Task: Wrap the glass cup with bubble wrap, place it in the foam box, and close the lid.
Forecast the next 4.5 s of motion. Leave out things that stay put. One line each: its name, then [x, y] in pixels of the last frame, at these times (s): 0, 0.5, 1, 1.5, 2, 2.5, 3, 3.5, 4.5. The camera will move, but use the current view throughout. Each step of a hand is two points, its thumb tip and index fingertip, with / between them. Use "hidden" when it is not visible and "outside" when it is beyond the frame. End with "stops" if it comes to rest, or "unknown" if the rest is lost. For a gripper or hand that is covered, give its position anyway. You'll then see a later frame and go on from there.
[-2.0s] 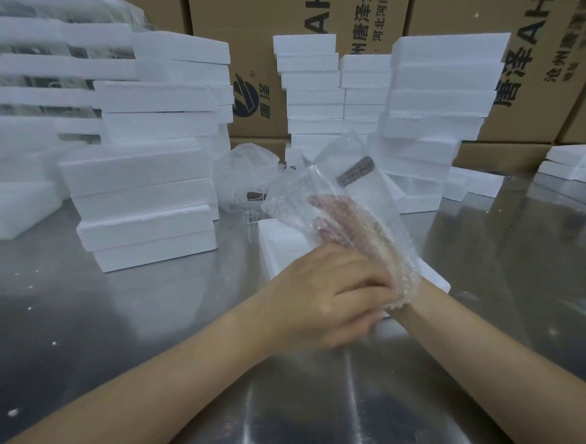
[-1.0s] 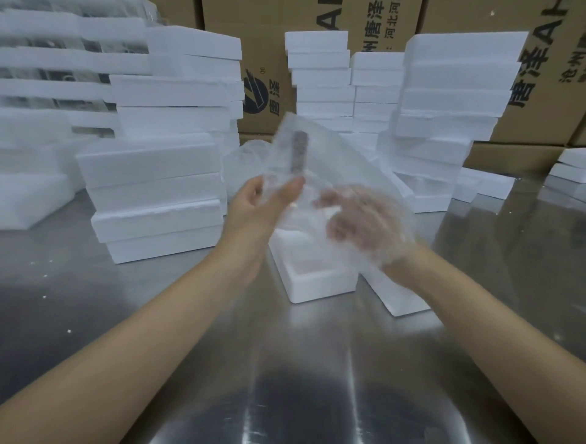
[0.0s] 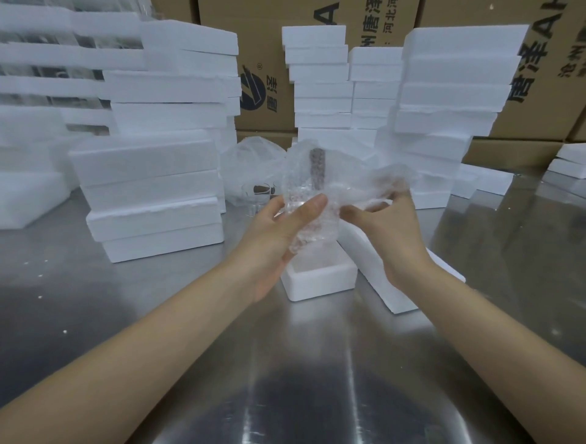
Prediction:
glass cup with wooden handle: [311, 201] [298, 200] [324, 210] [314, 208] [334, 226] [318, 200] [299, 230] [323, 211] [309, 220]
bubble wrap bag: [328, 188] [312, 198] [332, 198] [319, 199] [340, 214] [314, 186] [299, 230] [323, 211] [309, 211]
left hand: [324, 207]/[312, 195] [312, 195]/[301, 189] [341, 215]/[324, 196] [331, 209]/[312, 195] [347, 240]/[339, 208] [315, 174]/[315, 173] [291, 190]/[299, 192] [297, 171]/[333, 184] [299, 208]/[309, 226]
right hand: [334, 204]/[372, 179] [318, 220]/[296, 213] [330, 221]/[337, 206] [328, 215]/[317, 210] [323, 231]/[312, 224] [308, 210]/[329, 175] [281, 264]/[302, 195] [299, 243]/[327, 176] [311, 214]/[305, 191]

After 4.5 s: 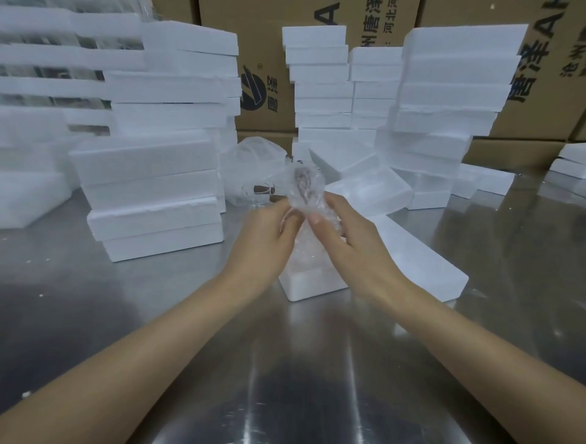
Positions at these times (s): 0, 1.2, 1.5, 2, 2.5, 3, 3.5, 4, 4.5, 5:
glass cup with wooden handle: [307, 220] [311, 236] [318, 234] [309, 235] [313, 234] [316, 228] [301, 209] [304, 217] [308, 207] [307, 214]
bubble wrap bag: [307, 211] [310, 230] [318, 224] [307, 226] [310, 215] [317, 218] [302, 203] [306, 211] [316, 203] [315, 212]
left hand: [297, 208]/[307, 225] [338, 216]/[337, 203] [342, 214]/[334, 213] [318, 210]/[322, 217] [309, 223]/[297, 231] [319, 205]/[308, 224] [286, 191]/[288, 215] [275, 202]/[278, 224] [284, 198]/[299, 218] [299, 207]/[308, 204]
right hand: [309, 213]/[303, 191] [314, 226]/[327, 211] [315, 219]/[319, 198] [322, 217]/[311, 206] [335, 249]/[331, 238] [334, 216]/[342, 231] [310, 212]/[310, 186] [291, 242]/[313, 206] [301, 233]/[318, 187] [297, 246]/[296, 209]

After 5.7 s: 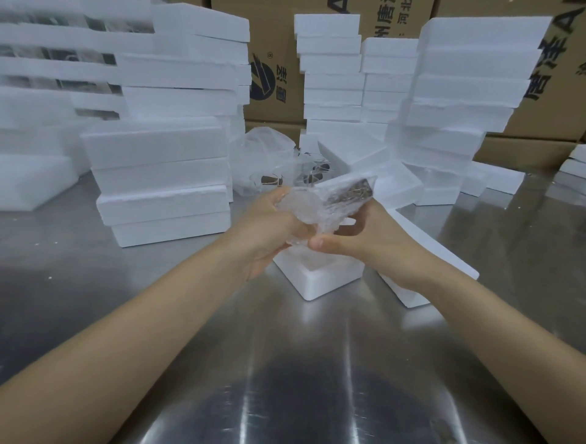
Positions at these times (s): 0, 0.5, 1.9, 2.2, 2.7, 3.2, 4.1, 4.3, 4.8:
glass cup with wooden handle: [316, 207] [324, 196] [305, 223] [300, 223] [300, 223] [300, 223] hidden hidden hidden
bubble wrap bag: [324, 203] [329, 193] [309, 222] [304, 222] [304, 222] [304, 222] hidden hidden hidden
white foam box base: [316, 262] [316, 262] [316, 250] [324, 243] [320, 246] [320, 246] [320, 254] stops
white foam lid: [418, 257] [418, 257] [418, 257] [418, 257] [448, 274] [462, 257] [331, 198] [326, 206] [325, 221]
left hand: [309, 240]/[305, 193] [328, 220]/[338, 178] [307, 239]/[315, 210] [314, 262]/[308, 185] [301, 242]/[282, 190] [297, 231]/[287, 197] [275, 170]/[277, 197] [274, 178]/[280, 189] [280, 194]/[284, 204]
right hand: [307, 240]/[311, 195] [335, 188]/[322, 196] [339, 248]/[340, 236] [349, 220]/[355, 210] [373, 239]/[386, 227] [413, 200]/[404, 198] [368, 191]/[388, 205] [368, 192]/[386, 211] [361, 207]/[381, 216]

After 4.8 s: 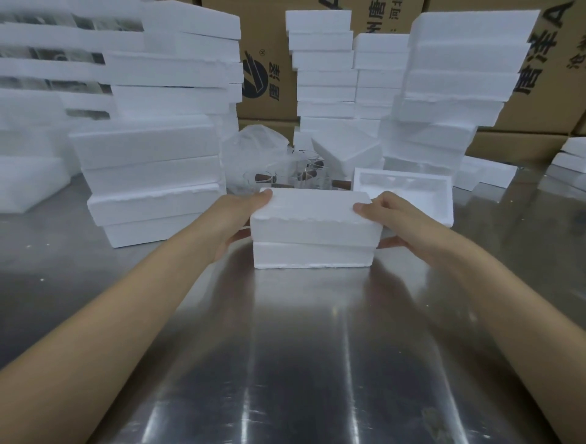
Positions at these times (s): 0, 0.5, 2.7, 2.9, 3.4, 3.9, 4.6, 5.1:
white foam lid: [316, 217] [314, 214] [140, 70] stops
white foam box base: [403, 196] [403, 196] [403, 196] [403, 196] [402, 198] [346, 209] [330, 235] [311, 252]
left hand: [273, 192]/[277, 202] [276, 185]/[289, 195] [208, 95]/[214, 115] [296, 211]/[279, 231] [300, 216]/[300, 217] [303, 199]/[307, 198] [302, 258]/[293, 238] [262, 201]/[289, 182]
right hand: [354, 202]/[374, 212] [361, 188]/[347, 181] [359, 216]/[347, 208] [386, 209]/[376, 197] [386, 231]/[373, 210] [341, 233]/[327, 220] [401, 197]/[390, 192] [362, 200]/[359, 178]

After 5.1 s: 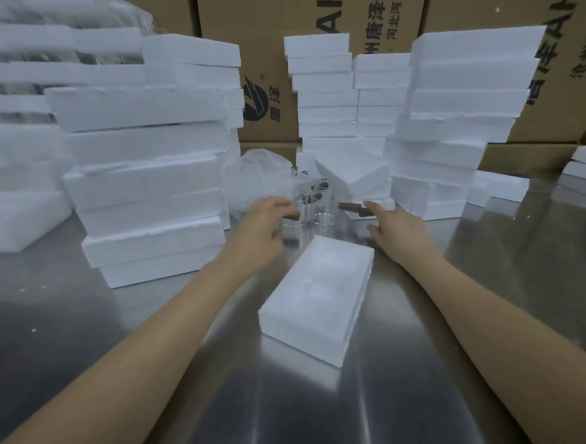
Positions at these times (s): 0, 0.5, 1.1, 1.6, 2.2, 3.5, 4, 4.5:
glass cup with wooden handle: [385, 222] [391, 219] [398, 223] [370, 219] [334, 244] hidden [396, 251] [343, 234]
bubble wrap bag: [258, 175] [275, 172] [286, 203] [295, 222] [313, 220] hidden [407, 253] [360, 234]
left hand: [267, 230]/[294, 209] [273, 179]/[277, 175] [256, 170]/[265, 162] [279, 209]/[281, 201] [300, 206]/[294, 202] unknown
right hand: [371, 222]/[366, 200] [370, 221]/[369, 210] [406, 214]/[420, 223] [397, 213]/[394, 215] [368, 198]/[362, 214] unknown

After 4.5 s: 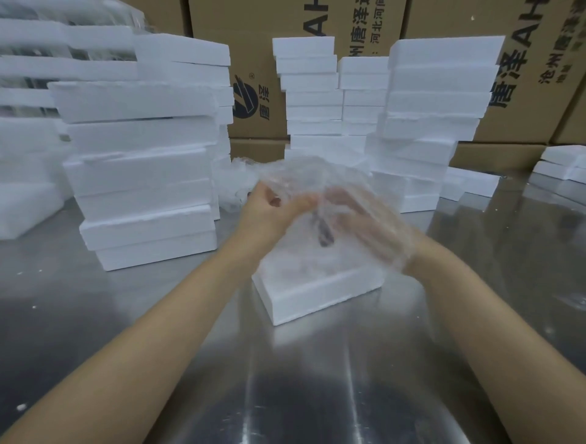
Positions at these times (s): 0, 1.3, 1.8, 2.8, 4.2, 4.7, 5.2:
glass cup with wooden handle: [302, 200] [318, 209] [325, 216] [333, 211] [284, 203] [325, 207] [320, 214]
bubble wrap bag: [331, 215] [334, 197] [336, 210] [340, 204] [291, 202] [329, 207] [328, 210]
left hand: [320, 195]/[301, 178] [333, 213]/[322, 201] [338, 224]/[336, 205] [347, 196]/[344, 191] [267, 192]/[281, 196] [330, 218]/[326, 175] [319, 205]/[325, 171]
right hand: [334, 213]/[326, 197] [340, 175]/[314, 196] [342, 218]/[341, 193] [323, 205]/[312, 189] [289, 230]/[297, 178] [333, 194]/[319, 195] [302, 234]/[304, 206]

